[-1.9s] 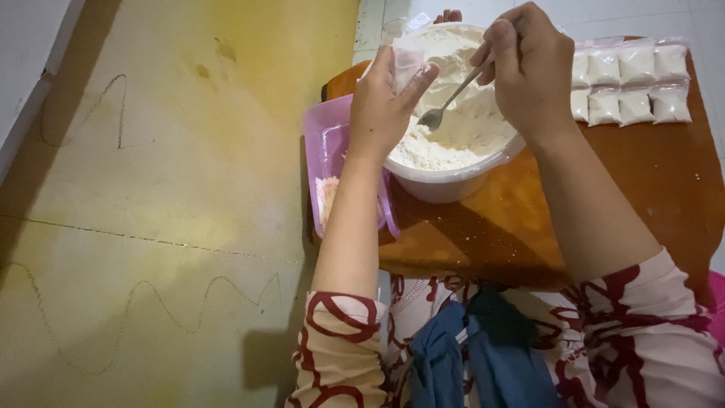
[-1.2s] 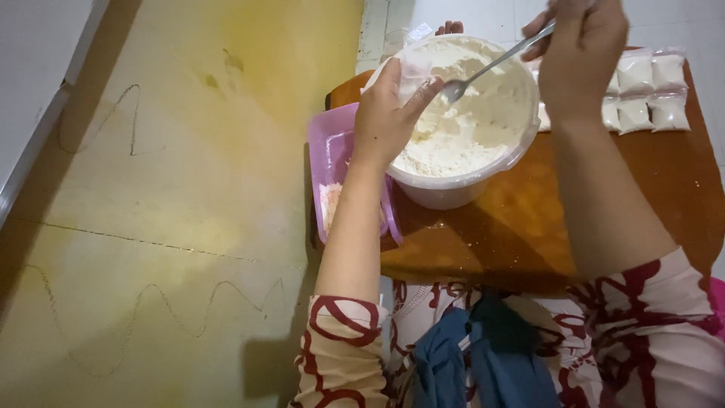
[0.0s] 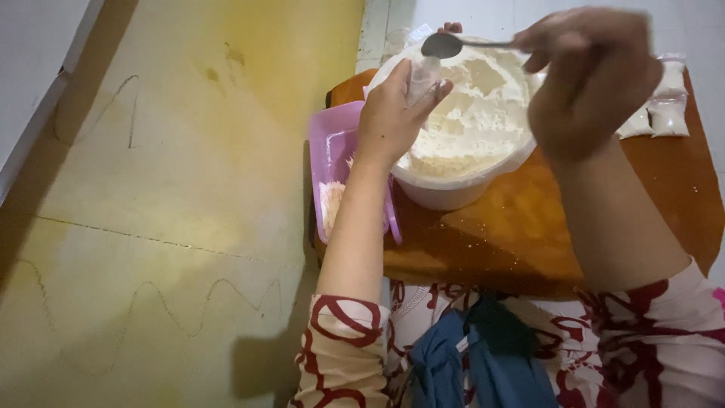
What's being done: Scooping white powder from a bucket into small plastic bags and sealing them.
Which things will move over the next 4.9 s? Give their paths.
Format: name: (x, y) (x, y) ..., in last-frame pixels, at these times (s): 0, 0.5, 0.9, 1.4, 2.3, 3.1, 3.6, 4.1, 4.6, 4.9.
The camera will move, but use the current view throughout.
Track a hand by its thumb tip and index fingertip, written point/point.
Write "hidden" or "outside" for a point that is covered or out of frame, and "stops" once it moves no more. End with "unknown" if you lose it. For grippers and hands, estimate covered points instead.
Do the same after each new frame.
metal spoon: (489, 44) (472, 83) (467, 96) (478, 87) (524, 30) (501, 41) (483, 76) stops
left hand: (451, 82)/(422, 97) (445, 78)/(421, 76) (453, 86)/(422, 79) (454, 85)/(425, 84) (454, 104)/(422, 97) (453, 95)/(421, 103) (446, 82)/(424, 92) (448, 85)/(423, 86) (448, 84)/(422, 84) (445, 83)/(418, 82)
right hand: (573, 34)/(570, 25) (509, 26)/(503, 33) (493, 41)/(488, 50) (511, 30)/(503, 40) outside (576, 15)/(566, 7) (527, 18)/(515, 35) (527, 19)/(513, 34) (525, 21)/(512, 35) (522, 20)/(517, 27)

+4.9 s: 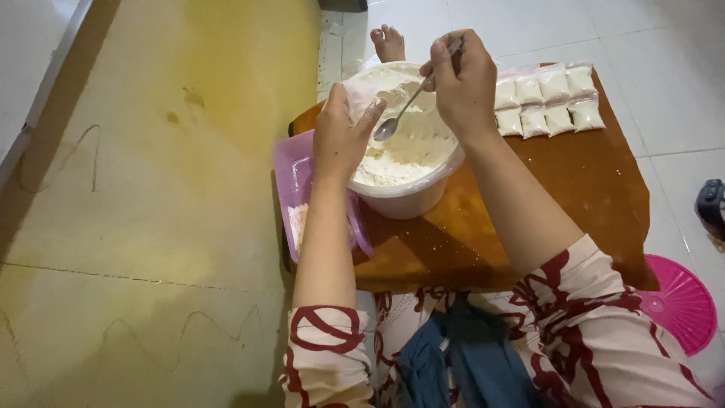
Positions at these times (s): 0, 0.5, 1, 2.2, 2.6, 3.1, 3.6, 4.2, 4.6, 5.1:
metal spoon: (416, 94) (412, 98) (412, 100) (401, 106) (401, 105) (398, 105) (413, 93) (434, 48) (402, 85) (404, 109)
small clear plastic bag: (359, 101) (348, 100) (358, 103) (354, 102) (354, 103) (355, 102) (357, 103) (373, 106) (370, 110) (364, 106)
left hand: (382, 103)/(359, 105) (365, 95)/(354, 96) (377, 104)/(359, 102) (383, 100)/(358, 103) (382, 100)/(358, 103) (383, 100)/(359, 108) (383, 100)/(361, 105) (400, 119)/(370, 119) (401, 119)/(371, 115) (383, 104)/(370, 111)
right hand: (437, 45)/(434, 51) (427, 52)/(421, 61) (427, 52)/(421, 62) (413, 63)/(412, 72) (407, 72)/(406, 79) (410, 68)/(410, 74) (436, 48)/(431, 56) outside/(476, 7) (419, 60)/(421, 63) (413, 76)/(411, 79)

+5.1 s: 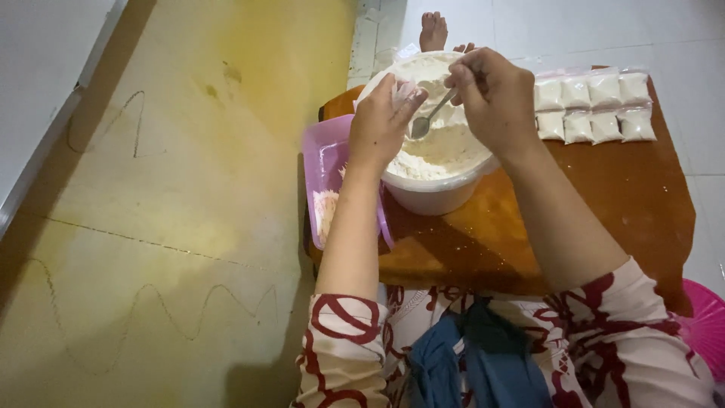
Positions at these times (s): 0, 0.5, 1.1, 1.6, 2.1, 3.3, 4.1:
metal spoon: (445, 100) (434, 109) (450, 91) (449, 93) (451, 103) (442, 80) (421, 115)
left hand: (425, 93)/(408, 99) (435, 94)/(404, 96) (437, 93)/(406, 100) (436, 94)/(405, 100) (437, 94)/(405, 101) (444, 113)/(407, 109) (426, 91)/(402, 91)
right hand: (460, 66)/(457, 70) (451, 75)/(447, 82) (472, 57)/(469, 63) (471, 59)/(467, 66) (472, 57)/(469, 65) (467, 44)/(468, 47) (425, 96)/(427, 98)

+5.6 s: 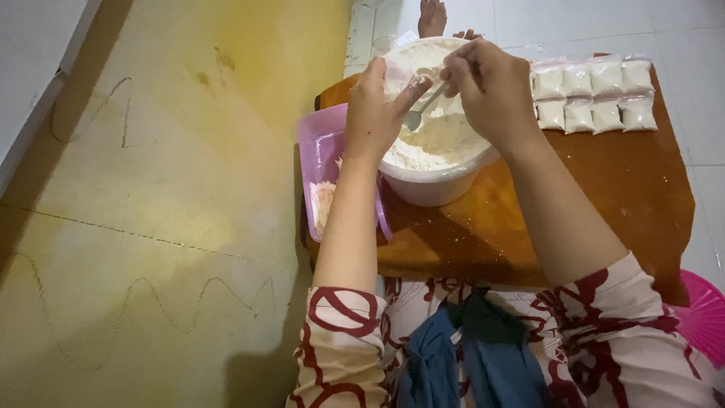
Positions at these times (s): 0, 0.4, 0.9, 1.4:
metal spoon: (435, 95) (424, 106) (450, 82) (446, 80)
right hand: (455, 63)/(449, 67) (436, 86)/(430, 85) (471, 45)/(467, 52) (462, 54)/(460, 55)

